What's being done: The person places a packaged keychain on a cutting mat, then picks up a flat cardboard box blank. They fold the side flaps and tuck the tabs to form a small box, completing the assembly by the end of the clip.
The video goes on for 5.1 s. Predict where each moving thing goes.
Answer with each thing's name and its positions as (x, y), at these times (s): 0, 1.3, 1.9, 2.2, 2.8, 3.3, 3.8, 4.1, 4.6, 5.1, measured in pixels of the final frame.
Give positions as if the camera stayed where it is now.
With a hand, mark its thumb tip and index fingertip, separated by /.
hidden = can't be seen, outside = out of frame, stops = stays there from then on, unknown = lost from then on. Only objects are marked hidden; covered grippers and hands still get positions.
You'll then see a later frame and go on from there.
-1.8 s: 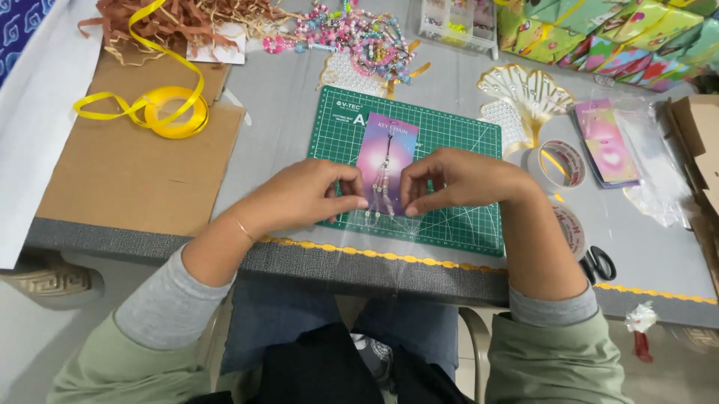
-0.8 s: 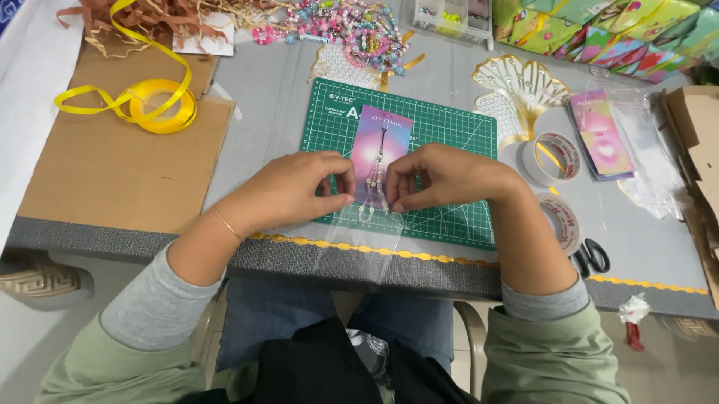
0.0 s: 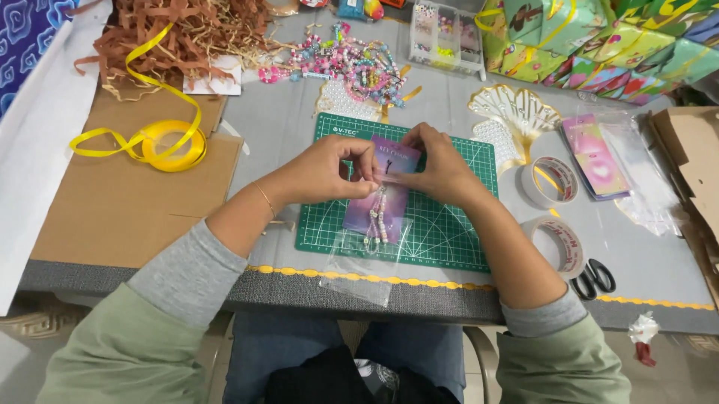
pink-purple card with beaded keychain: (383, 189) (409, 139) (425, 121) (429, 122) (431, 121) (429, 125) (423, 131) (422, 130) (416, 135) (409, 134)
clear plastic sleeve: (368, 245) (400, 236) (410, 235) (377, 231) (378, 223) (368, 223) (366, 229) (357, 227) (348, 221) (355, 209)
left hand: (373, 187)/(371, 181) (383, 177)/(380, 177) (385, 177)/(384, 181) (379, 167)/(373, 168) (377, 163)/(374, 160) (375, 163)/(371, 159) (375, 164)/(371, 162) (376, 162)/(373, 160) (372, 160)/(370, 155) (370, 150)/(364, 143)
right hand: (387, 181)/(403, 148) (408, 138)/(409, 137) (445, 123)/(438, 125) (447, 114)/(437, 116) (447, 113)/(438, 116) (446, 117)/(434, 120) (434, 119)/(424, 125) (434, 120)/(422, 126) (430, 125)/(419, 131) (424, 133)/(413, 134)

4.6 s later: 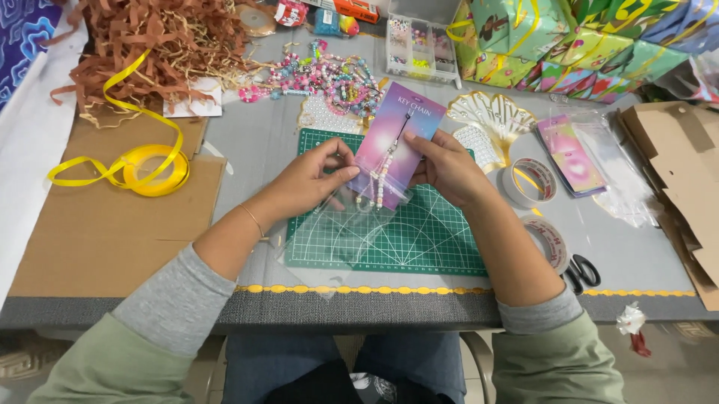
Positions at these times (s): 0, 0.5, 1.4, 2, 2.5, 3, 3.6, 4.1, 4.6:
pink-purple card with beaded keychain: (395, 145) (389, 145) (361, 168) (361, 169) (347, 185) (340, 185) (345, 170) (337, 187) (338, 179)
clear plastic sleeve: (335, 233) (341, 221) (330, 224) (334, 216) (329, 211) (327, 210) (330, 203) (331, 204) (332, 196)
left hand: (355, 172)/(352, 167) (352, 163)/(346, 156) (345, 159)/(344, 152) (344, 152)/(342, 147) (346, 153)/(346, 149) (342, 149)/(343, 143) (339, 140)/(340, 134) (340, 137)/(340, 130) (332, 127)/(333, 121)
right hand: (409, 134)/(399, 141) (403, 143)/(393, 144) (400, 143)/(400, 126) (399, 144)/(397, 131) (387, 153)/(384, 137) (367, 180)/(370, 151) (378, 153)/(381, 149) (379, 149)/(381, 147) (381, 150)/(386, 142)

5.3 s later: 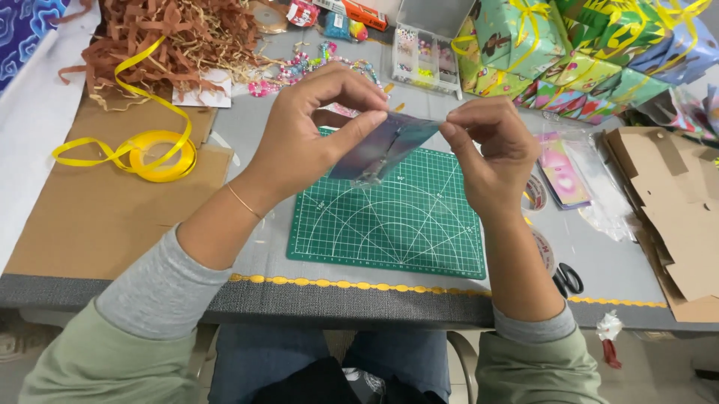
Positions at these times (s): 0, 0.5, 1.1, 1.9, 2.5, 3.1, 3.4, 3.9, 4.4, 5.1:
pink-purple card with beaded keychain: (382, 146) (403, 184) (387, 127) (352, 85) (302, 62) (326, 73) (351, 86) (403, 173) (393, 181) (390, 188)
clear plastic sleeve: (380, 149) (403, 184) (387, 127) (352, 85) (302, 62) (326, 73) (351, 78) (403, 169) (394, 176) (391, 183)
small tan paper shred: (285, 227) (285, 227) (285, 227) (295, 212) (341, 175) (317, 176) (305, 176) (288, 177) stops
left hand: (382, 113)/(381, 115) (405, 91)/(397, 91) (362, 81)/(400, 95) (323, 55)/(339, 50) (258, 11)/(284, 8) (292, 23)/(323, 12) (331, 53)/(355, 49) (412, 147)/(417, 141) (387, 130)/(395, 133) (384, 126)/(392, 129)
right hand: (445, 122)/(454, 124) (440, 124)/(418, 116) (406, 140)/(415, 143) (295, 220)/(292, 206) (345, 167)/(345, 164) (294, 120)/(284, 116) (347, 114)/(335, 114) (436, 137)/(434, 137) (432, 144)/(447, 128) (414, 154)/(413, 139)

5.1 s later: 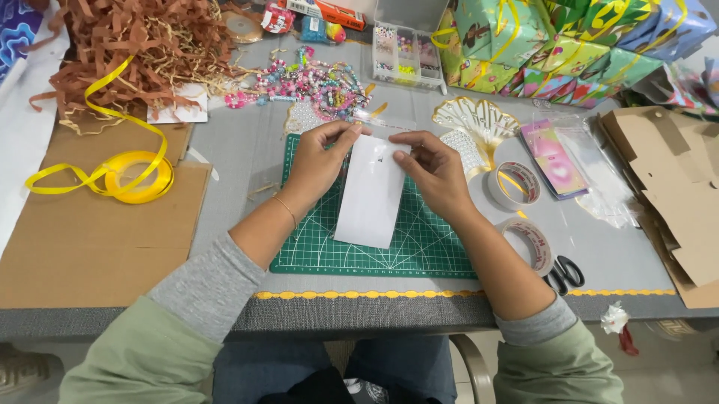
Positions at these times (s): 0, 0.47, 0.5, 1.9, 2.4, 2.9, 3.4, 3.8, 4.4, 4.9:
pink-purple card with beaded keychain: (372, 192) (367, 192) (367, 193) (372, 179) (404, 138) (387, 217) (375, 202) (373, 202) (373, 203) (370, 208)
clear plastic sleeve: (373, 187) (369, 188) (368, 189) (372, 179) (404, 138) (387, 217) (375, 202) (373, 202) (373, 203) (370, 208)
left hand: (359, 129)/(369, 132) (362, 132)/(364, 129) (363, 133)/(365, 129) (365, 137)/(358, 140) (390, 143)/(392, 159) (373, 173)/(364, 199) (354, 161)/(354, 157) (351, 151)/(352, 164) (353, 166)/(356, 152) (347, 171)/(352, 158)
right hand: (395, 155)/(393, 140) (399, 151)/(408, 121) (399, 151)/(412, 116) (410, 149)/(408, 134) (389, 172)/(375, 175) (406, 148)/(388, 143) (401, 151)/(397, 143) (389, 161)/(389, 165) (401, 158)/(400, 169) (394, 167)/(399, 179)

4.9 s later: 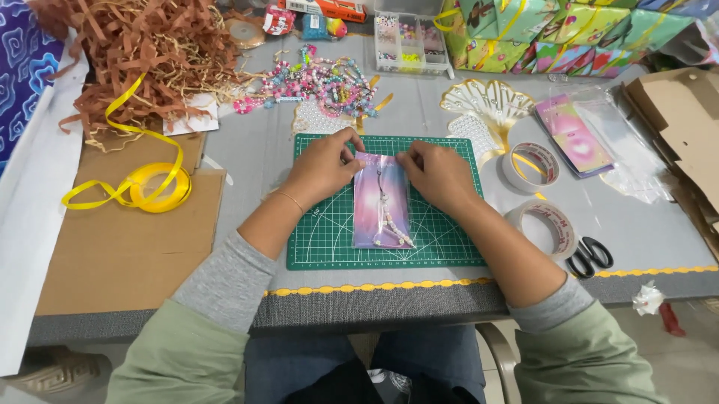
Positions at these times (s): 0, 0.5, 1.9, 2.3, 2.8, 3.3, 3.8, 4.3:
left hand: (356, 164)/(360, 152) (359, 166)/(362, 153) (362, 218)/(365, 163) (358, 222)/(363, 161) (354, 236)/(363, 163) (355, 246)/(361, 167) stops
right hand: (403, 156)/(409, 169) (402, 160)/(410, 169) (400, 183)/(393, 162) (406, 173)/(393, 160) (407, 207)/(396, 163) (411, 246)/(396, 166) (402, 243)/(399, 165) (400, 242)/(398, 165)

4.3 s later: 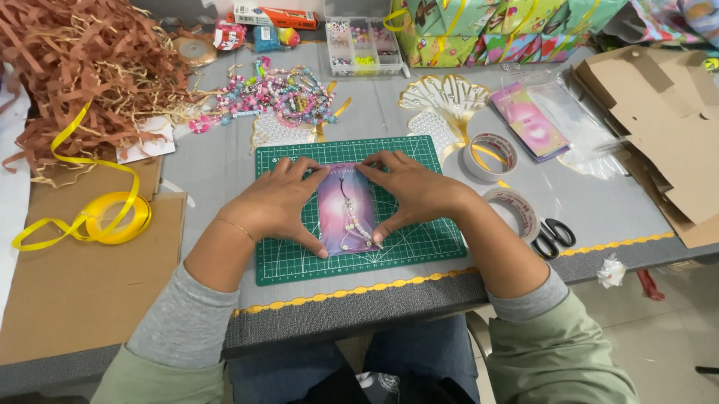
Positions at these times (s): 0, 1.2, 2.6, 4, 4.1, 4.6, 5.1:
flat cardboard box blank: (655, 123) (655, 123) (655, 123) (710, 134) (703, 133) (713, 124) outside
left hand: (327, 255)/(325, 173) (309, 151)/(312, 143) (283, 263)/(287, 243) (320, 282)/(308, 246) (319, 284)/(307, 247) (316, 281)/(305, 246) (301, 269)/(300, 250)
right hand: (368, 247)/(361, 170) (369, 163)/(371, 160) (495, 136)/(494, 126) (625, 97)/(625, 101) (613, 101)/(616, 99) outside outside

